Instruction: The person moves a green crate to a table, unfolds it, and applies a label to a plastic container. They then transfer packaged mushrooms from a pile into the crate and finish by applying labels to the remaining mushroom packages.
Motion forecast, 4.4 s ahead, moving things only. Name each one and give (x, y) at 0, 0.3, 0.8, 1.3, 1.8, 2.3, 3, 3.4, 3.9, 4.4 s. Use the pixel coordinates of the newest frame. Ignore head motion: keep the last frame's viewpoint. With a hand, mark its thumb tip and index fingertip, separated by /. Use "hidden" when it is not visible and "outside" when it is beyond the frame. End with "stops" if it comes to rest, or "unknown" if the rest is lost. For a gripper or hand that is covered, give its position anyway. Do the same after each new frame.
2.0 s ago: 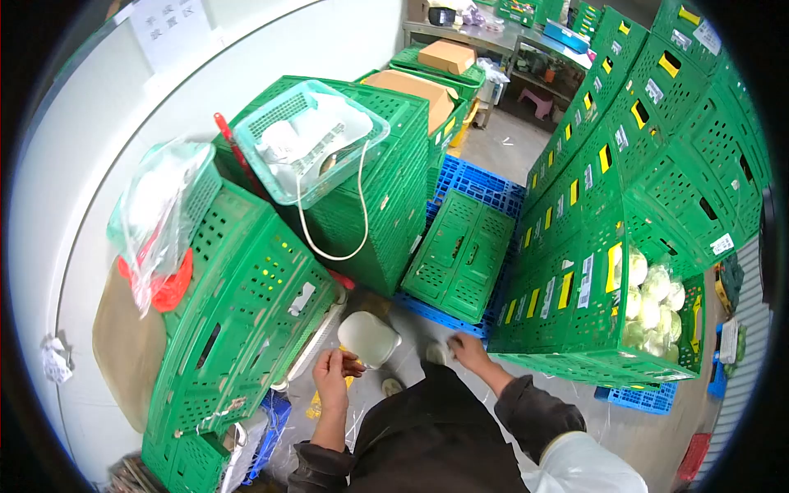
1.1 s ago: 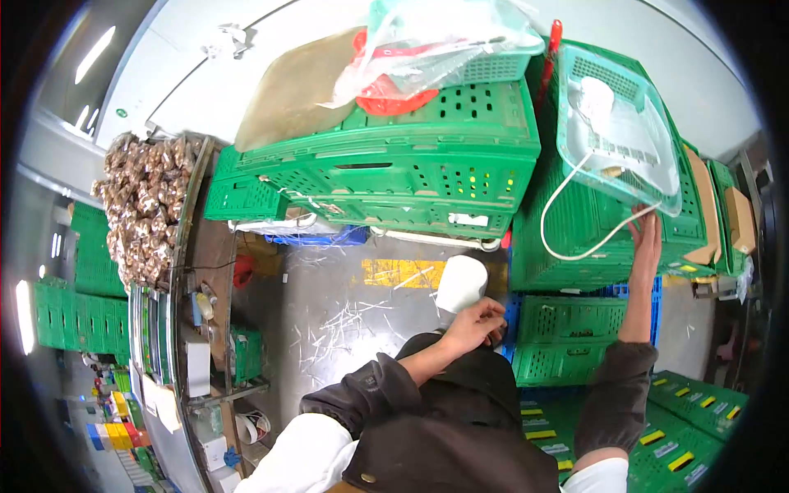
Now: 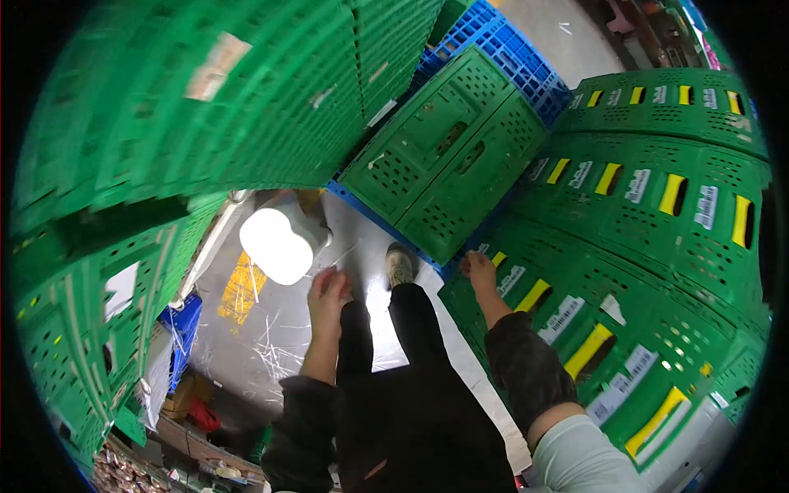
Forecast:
green folding crate: (444, 154) (444, 154) (434, 178) (407, 198) (397, 223) (354, 280) (346, 275) (339, 329) outside outside
left hand: (339, 275)/(335, 268) (341, 192)/(327, 181) (344, 202)/(335, 198) (355, 260)/(363, 251) (365, 281)/(370, 272) (289, 345)/(297, 334) (285, 336)/(293, 327) (289, 396)/(295, 385) outside outside
right hand: (468, 253)/(463, 258) (464, 238)/(465, 243) (476, 235)/(480, 237) (454, 215)/(466, 199) (431, 230)/(437, 210) (419, 230)/(422, 221) (439, 204)/(438, 211) (448, 229)/(446, 230) (259, 407)/(265, 390) (149, 483)/(156, 474)

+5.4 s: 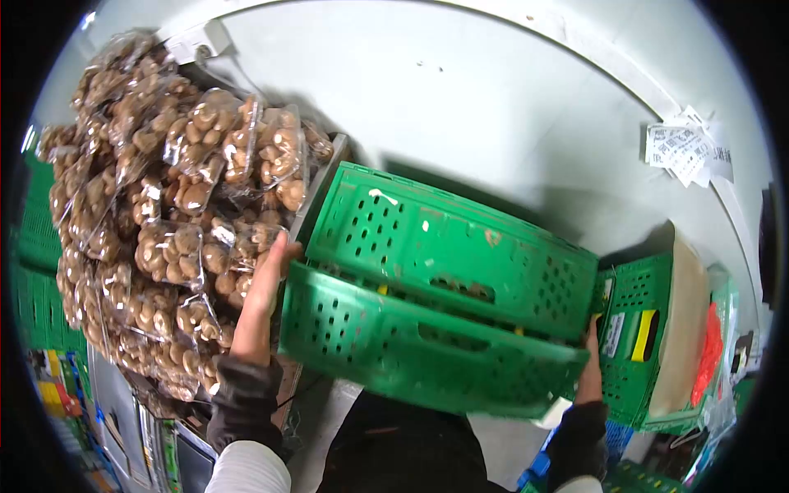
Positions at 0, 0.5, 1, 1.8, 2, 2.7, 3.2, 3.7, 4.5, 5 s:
green folding crate: (444, 296) (440, 278) (449, 281) (462, 287) (467, 286) (474, 280) (395, 300) outside stops
left hand: (282, 237)/(297, 246) (377, 327)/(378, 293) (390, 320)/(387, 290) (441, 427)/(435, 415) (438, 357)/(444, 327) (370, 274)/(344, 265) (306, 244)/(314, 213) (325, 469)/(329, 482) (257, 416)/(254, 412) (258, 436)/(252, 433)
right hand: (582, 317)/(572, 317) (461, 286)/(466, 274) (459, 285)/(472, 270) (483, 329)/(476, 318) (478, 340)/(475, 327) (570, 325)/(579, 326) (578, 323)/(585, 322) (417, 480)/(441, 480) (381, 464)/(388, 465) (384, 459)/(386, 458)

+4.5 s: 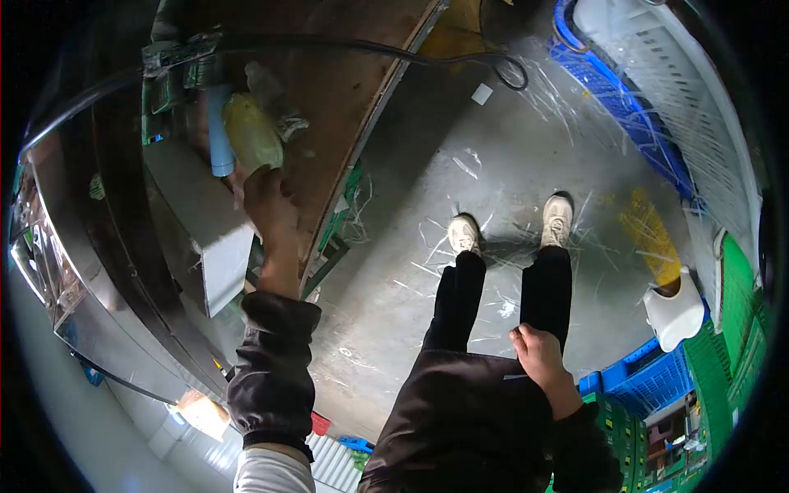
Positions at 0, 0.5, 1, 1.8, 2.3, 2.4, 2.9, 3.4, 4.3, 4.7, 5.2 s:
clear plastic container: hidden (276, 224) (338, 281) (264, 453) (219, 434) (212, 427) (192, 437) (188, 432) (154, 440) (158, 483) (169, 487)
roll of white and green labels: hidden hidden hidden hidden hidden hidden hidden hidden (129, 431) (139, 438) (153, 455)
wooden stick: hidden hidden (322, 276) (257, 440) (211, 425) (205, 420) (183, 429) (178, 423) (151, 434) (164, 483) (179, 490)
left hand: (276, 179)/(273, 169) (282, 224)/(272, 218) (323, 278)/(320, 277) (231, 436)/(242, 432) (127, 397)/(126, 389) (131, 374)/(131, 366) (165, 350)/(159, 342) (169, 336)/(160, 334) (127, 428)/(117, 421) (134, 429)/(127, 433) (146, 441)/(142, 453)
right hand: (513, 334)/(522, 339) (531, 331)/(534, 330) (446, 370)/(449, 357) (311, 481)/(316, 471) (244, 478)/(253, 471) (240, 474)/(252, 468) (221, 476)/(234, 475) (221, 475)/(238, 475) (179, 484)/(183, 479) outside outside

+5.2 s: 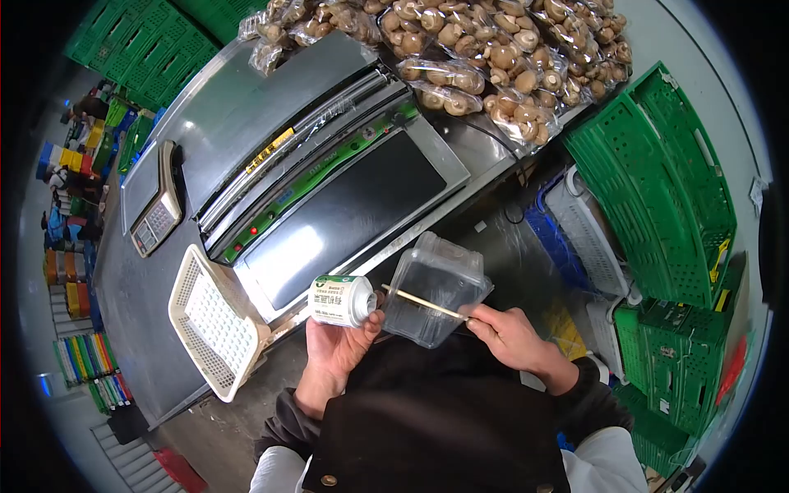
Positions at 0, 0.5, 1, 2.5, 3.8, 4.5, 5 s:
clear plastic container: (434, 290) (427, 288) (429, 280) (460, 286) (473, 295) (470, 299) (474, 304)
roll of white and green labels: (341, 301) (349, 301) (351, 299) (457, 302) (470, 299) (469, 302) (474, 306)
wooden stick: (427, 303) (428, 307) (438, 302) (460, 305) (474, 302) (474, 305) (477, 308)
left hand: (326, 290)/(360, 282) (331, 291)/(363, 281) (334, 295)/(363, 282) (412, 315)/(417, 322) (441, 295)/(441, 281) (441, 300)/(439, 285) (444, 304)/(443, 291)
right hand: (472, 325)/(461, 312) (474, 321)/(460, 309) (480, 317)/(462, 309) (496, 318)/(483, 314) (511, 317)/(498, 311) (511, 321)/(498, 314) (514, 324)/(501, 317)

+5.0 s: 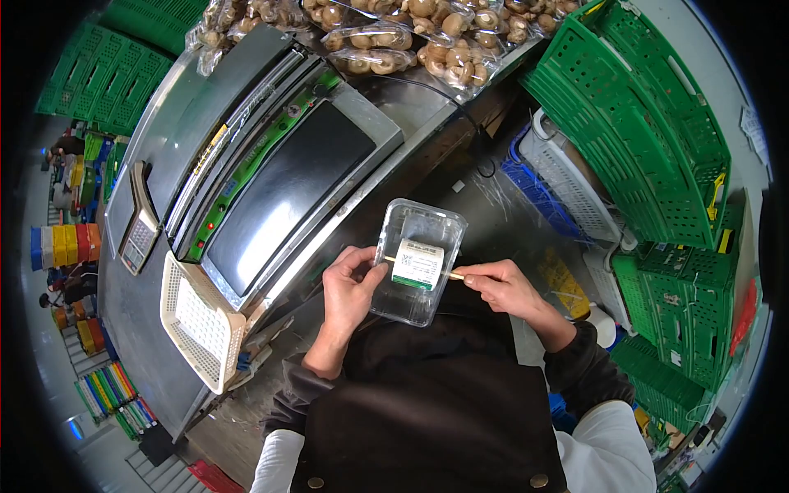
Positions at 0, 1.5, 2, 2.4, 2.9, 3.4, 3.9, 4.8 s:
clear plastic container: (418, 263) (480, 254) (483, 217) (459, 235) (445, 236) (437, 244) (429, 266) (428, 289)
roll of white and green labels: (418, 265) (471, 255) (461, 239) (436, 249) (421, 254) (418, 260) (423, 273) (420, 277)
wooden stick: (422, 267) hidden (451, 228) (431, 239) (418, 243) (417, 251) (433, 283) (426, 284)
left hand: (384, 266)/(381, 253) (449, 270)/(446, 244) (448, 258)/(430, 236) (408, 244)/(403, 223) (403, 250)/(391, 224) (394, 250)/(393, 233) (403, 247)/(414, 238) (414, 259)/(421, 228)
right hand: (468, 281)/(453, 275) (477, 278)/(474, 229) (460, 261)/(471, 215) (446, 276)/(451, 238) (434, 284)/(436, 251) (428, 285)/(426, 263) (434, 290)/(428, 264) (439, 289)/(431, 250)

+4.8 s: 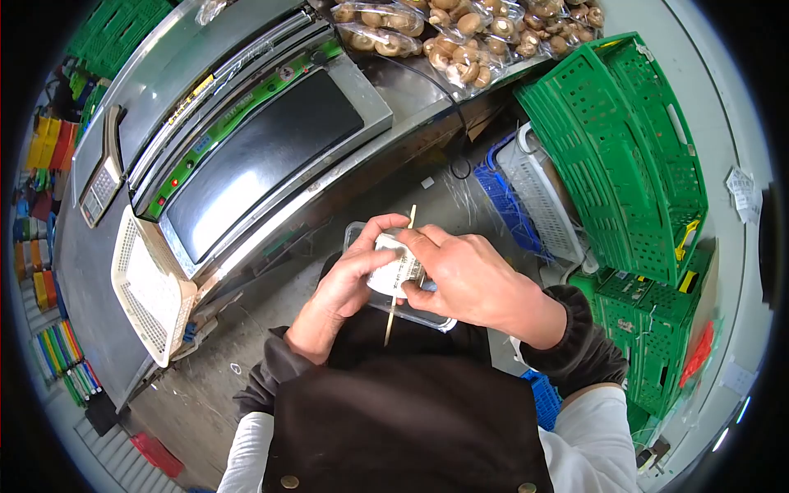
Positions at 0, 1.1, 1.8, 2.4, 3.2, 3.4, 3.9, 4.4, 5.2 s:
clear plastic container: (401, 281) (415, 282) (413, 290) (410, 303) (412, 338) (426, 347) (400, 357) (396, 355) (411, 363)
roll of white and green labels: (394, 267) (411, 265) (408, 270) (406, 288) (407, 330) (419, 341) (396, 355) (393, 356) (407, 364)
wooden stick: (399, 276) (410, 276) (407, 283) (398, 300) (401, 341) (414, 355) (389, 365) (386, 358) (403, 361)
left hand: (392, 248)/(401, 217) (410, 297)/(424, 231) (411, 292)/(420, 238) (407, 317)/(417, 255) (411, 349)/(416, 297) (421, 351)/(419, 309) (369, 327)/(404, 327) (382, 330)/(385, 325) (395, 340)/(398, 340)
right hand: (414, 283)/(411, 241) (433, 278)/(420, 251) (431, 283)/(434, 273) (436, 254)/(442, 244) (422, 256)/(410, 256) (416, 266)/(400, 267) (382, 321)/(381, 314) (384, 321)/(385, 315) (390, 324)/(386, 319)

